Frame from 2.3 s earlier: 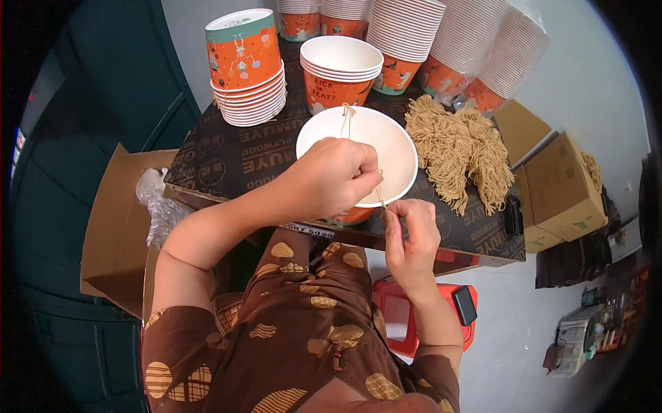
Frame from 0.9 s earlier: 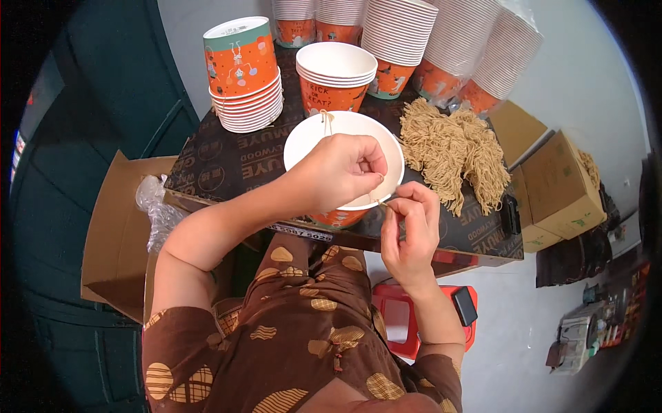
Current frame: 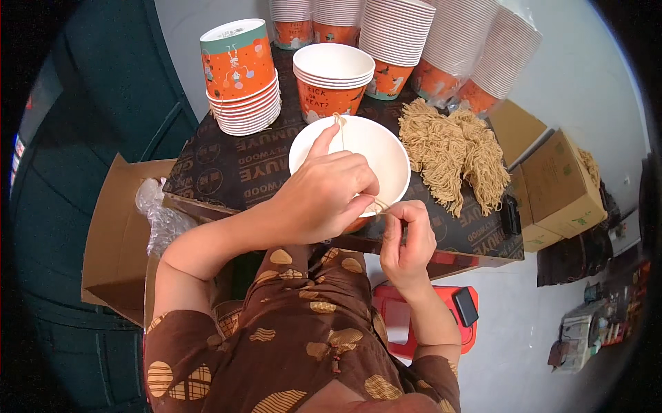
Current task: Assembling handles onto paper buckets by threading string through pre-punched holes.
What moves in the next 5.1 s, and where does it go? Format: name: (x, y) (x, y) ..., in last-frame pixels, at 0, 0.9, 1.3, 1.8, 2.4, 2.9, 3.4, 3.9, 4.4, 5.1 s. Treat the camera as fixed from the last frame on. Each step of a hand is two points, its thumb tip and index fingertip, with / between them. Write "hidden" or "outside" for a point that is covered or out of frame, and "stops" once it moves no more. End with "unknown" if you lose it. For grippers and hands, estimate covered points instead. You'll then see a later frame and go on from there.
orange paper bucket with string handle: (350, 171) (348, 172) (354, 177) (347, 182) (260, 292) (281, 287) (289, 288) stops
piece of tan string: (358, 181) (349, 178) (359, 187) (355, 196) (271, 270) (299, 256) (310, 260) (314, 250) (313, 255) (305, 252)
left hand: (364, 196)/(366, 195) (364, 220)/(364, 213) (354, 226)/(355, 221) (349, 235)/(359, 229) (280, 299)/(284, 289) (290, 250)/(286, 249) (304, 258)/(301, 255) (302, 254)/(299, 252) (302, 253)/(300, 252) (295, 247)/(292, 248)
right hand: (386, 215)/(392, 213) (380, 221)/(383, 220) (373, 232)/(382, 231) (369, 244)/(373, 242) (305, 298)/(306, 295) (333, 262)/(332, 262) (315, 260)/(317, 256) (330, 248)/(329, 247) (315, 269)/(318, 259) (314, 269)/(313, 268)

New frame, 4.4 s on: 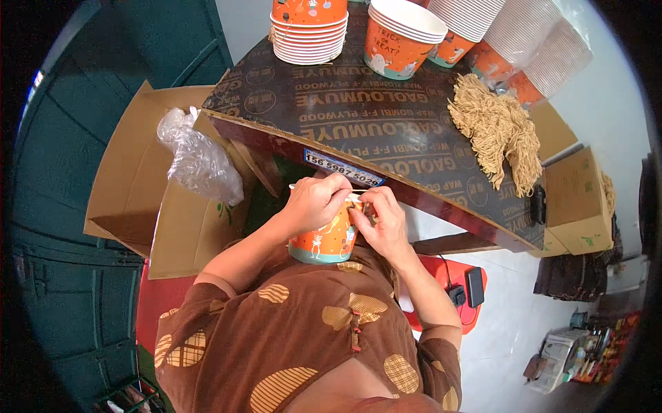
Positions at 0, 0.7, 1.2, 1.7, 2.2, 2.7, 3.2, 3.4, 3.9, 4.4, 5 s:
right hand: (355, 211)/(361, 201) (355, 210)/(355, 209) (357, 206)/(357, 203) (357, 194)/(359, 195) (355, 198)/(356, 197) (353, 199)/(351, 200) (357, 195)/(352, 199) (357, 194)/(353, 199) (367, 199)/(365, 200) (372, 214)/(374, 210) (367, 217)/(366, 221)

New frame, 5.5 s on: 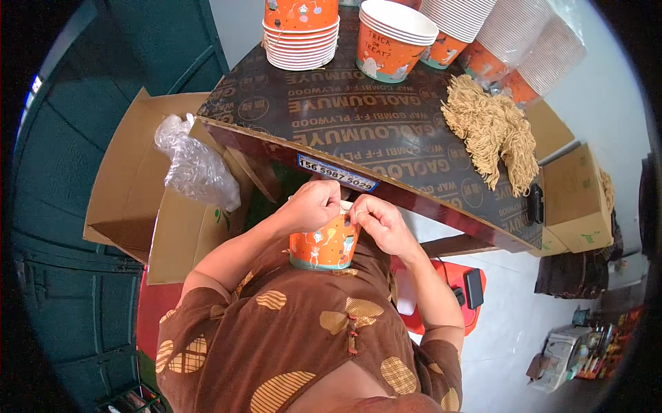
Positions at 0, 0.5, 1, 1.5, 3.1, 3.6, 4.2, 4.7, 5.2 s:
orange paper bucket with string handle: (324, 235) (292, 223) (167, 117) (159, 32) outside outside outside (299, 6) (299, 6)
left hand: (334, 205)/(328, 206) (278, 199)/(277, 202) (135, 159)/(140, 146) (136, 85)/(142, 73) outside (321, 22)/(335, 38) outside outside (265, 96)/(256, 79)
right hand: (357, 214)/(356, 222) (373, 208)/(367, 202) (418, 203)/(409, 199) (484, 180)/(478, 175) (470, 186)/(466, 184) (468, 186)/(465, 184) (470, 186)/(467, 184) (471, 187)/(466, 185) (474, 180)/(468, 178)

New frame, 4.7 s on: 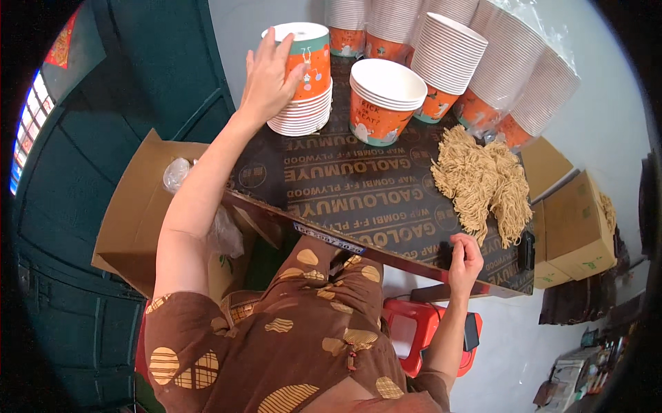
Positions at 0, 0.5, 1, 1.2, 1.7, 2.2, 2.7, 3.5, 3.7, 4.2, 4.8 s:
left hand: (303, 65)/(289, 35) (264, 160)/(255, 143) (301, 271)/(299, 259) (294, 263)/(287, 250) (282, 258)/(282, 253) (306, 293)/(302, 294) (347, 279)/(344, 279) (291, 208)/(294, 206) (297, 226)/(294, 219) (308, 279)/(300, 274) (380, 111)/(384, 102)

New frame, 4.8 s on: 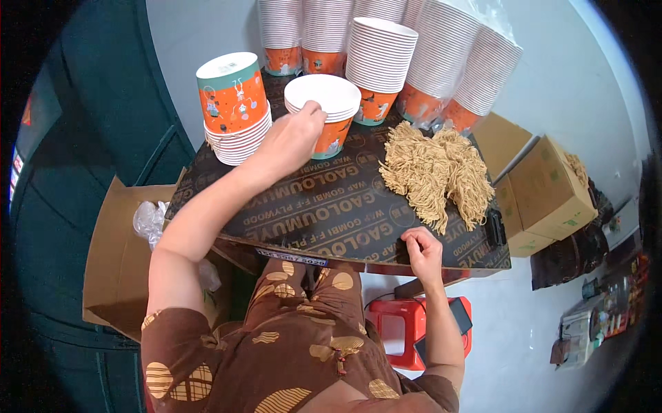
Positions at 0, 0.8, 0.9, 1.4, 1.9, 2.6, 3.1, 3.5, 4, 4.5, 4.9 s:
orange paper bucket: (323, 99) (317, 97) (317, 97) (322, 96) (316, 87) (317, 84) (330, 51) (366, 165) (349, 184) (347, 177) (328, 174)
short stack of orange paper buckets: (323, 127) (323, 127) (323, 127) (323, 127) (316, 115) (314, 114) (315, 100) stops
left hand: (315, 129)/(319, 119) (306, 113)/(306, 105) (303, 114)/(304, 106) (308, 114)/(306, 103) (301, 102)/(298, 86) (299, 81)/(294, 81) (309, 57)/(308, 53) (325, 187)/(334, 179) (304, 209)/(316, 195) (300, 184)/(304, 177) (273, 184)/(315, 164)
right hand: (410, 238)/(406, 239) (407, 241)/(404, 241) (408, 241)/(405, 242) (407, 242)/(405, 242) (406, 242)/(404, 243) (406, 242)/(405, 243) (407, 242)/(406, 242) (408, 241)/(406, 241) (409, 243)/(406, 242) (421, 242)/(416, 240) (425, 247)/(420, 245)

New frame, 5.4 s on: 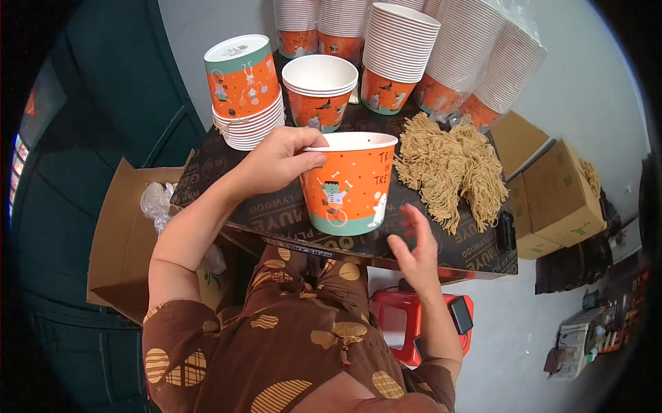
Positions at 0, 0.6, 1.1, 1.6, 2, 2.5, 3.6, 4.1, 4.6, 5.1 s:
orange paper bucket: (348, 183) (368, 189) (377, 188) (378, 189) (377, 188) (379, 189) (372, 177) (372, 185) (366, 189) (366, 191)
left hand: (321, 159)/(322, 159) (350, 154)/(368, 146) (356, 147)/(380, 137) (359, 149)/(382, 141) (359, 149)/(381, 144) (363, 153)/(381, 150) (365, 217)/(381, 205) (356, 220)/(381, 204) (349, 242)/(348, 240) (350, 249)/(348, 247)
right hand: (392, 238)/(407, 209) (367, 238)/(410, 191) (378, 232)/(415, 190) (383, 232)/(416, 189) (385, 232)/(416, 189) (387, 233)/(414, 192) (375, 240)/(415, 203) (381, 241)/(394, 225) (389, 248)/(394, 241) (390, 247)/(393, 240)

